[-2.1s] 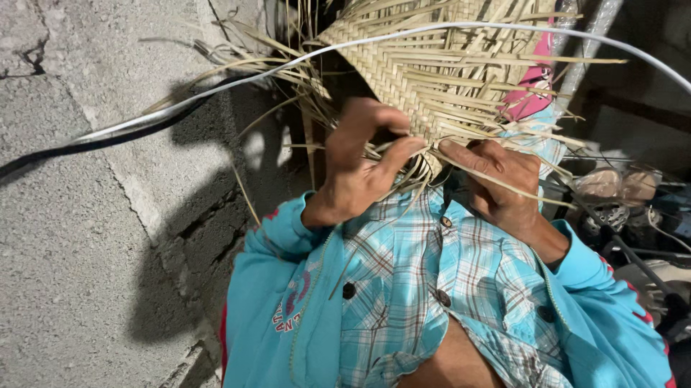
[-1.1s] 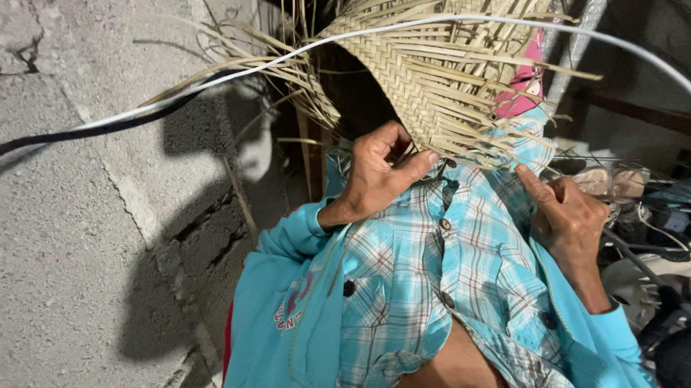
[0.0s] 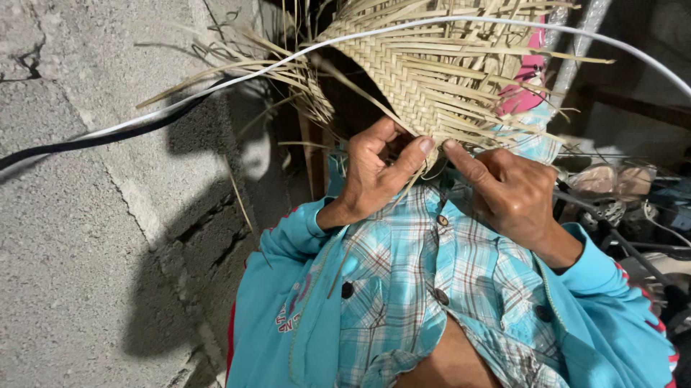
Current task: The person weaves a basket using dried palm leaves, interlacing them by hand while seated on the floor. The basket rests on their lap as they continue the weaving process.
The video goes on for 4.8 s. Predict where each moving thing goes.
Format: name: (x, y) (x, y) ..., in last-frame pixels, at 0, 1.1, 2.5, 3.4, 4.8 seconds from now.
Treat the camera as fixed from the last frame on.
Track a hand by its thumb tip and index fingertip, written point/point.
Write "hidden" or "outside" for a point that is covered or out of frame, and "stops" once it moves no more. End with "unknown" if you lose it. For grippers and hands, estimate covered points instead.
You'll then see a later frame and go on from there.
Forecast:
left hand: (426, 142)/(422, 138) (427, 149)/(426, 156) (428, 148)/(426, 143) (433, 151)/(432, 138) (435, 155)/(435, 142)
right hand: (479, 179)/(451, 147) (461, 154)/(451, 142) (456, 152)/(464, 148) (466, 149)/(468, 143) (457, 152)/(461, 145)

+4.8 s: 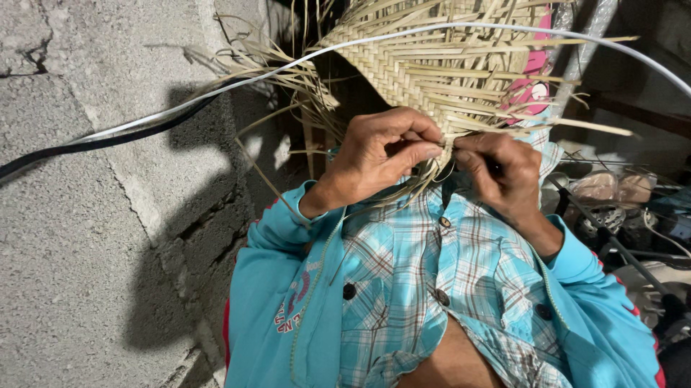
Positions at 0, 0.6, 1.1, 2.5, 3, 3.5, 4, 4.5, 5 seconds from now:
partly woven palm leaf basket: (434, 69) (432, 61) (426, 66) (416, 57) (415, 55) (421, 57) (421, 56) (423, 57) (423, 61)
left hand: (436, 154)/(437, 140) (416, 203)/(423, 141) (426, 153)/(428, 132) (415, 131)/(411, 111) (418, 126)/(414, 119) (407, 116)/(417, 127) (412, 117)/(419, 121) (414, 116)/(411, 134) (418, 119)/(413, 143)
right hand: (458, 151)/(462, 144) (475, 165)/(449, 136) (492, 158)/(470, 143) (446, 140)/(443, 124) (457, 194)/(451, 180) (470, 155)/(453, 129) (464, 154)/(443, 126) (456, 142)/(444, 127) (457, 138)/(457, 132)

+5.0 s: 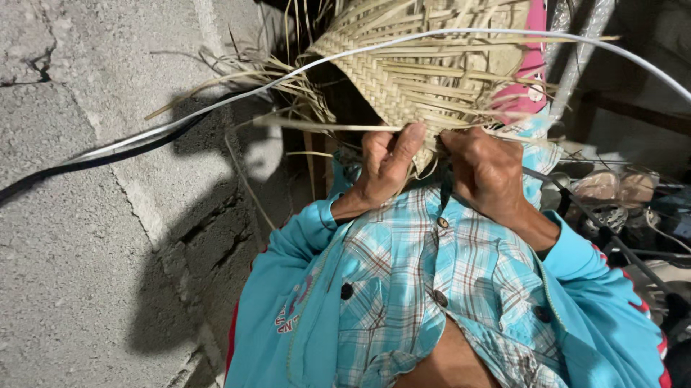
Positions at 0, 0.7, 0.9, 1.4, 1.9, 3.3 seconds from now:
left hand: (419, 129)/(414, 151) (426, 153)/(432, 141) (387, 202)/(398, 197) (416, 140)/(415, 132) (417, 140)/(411, 138) (427, 140)/(406, 123)

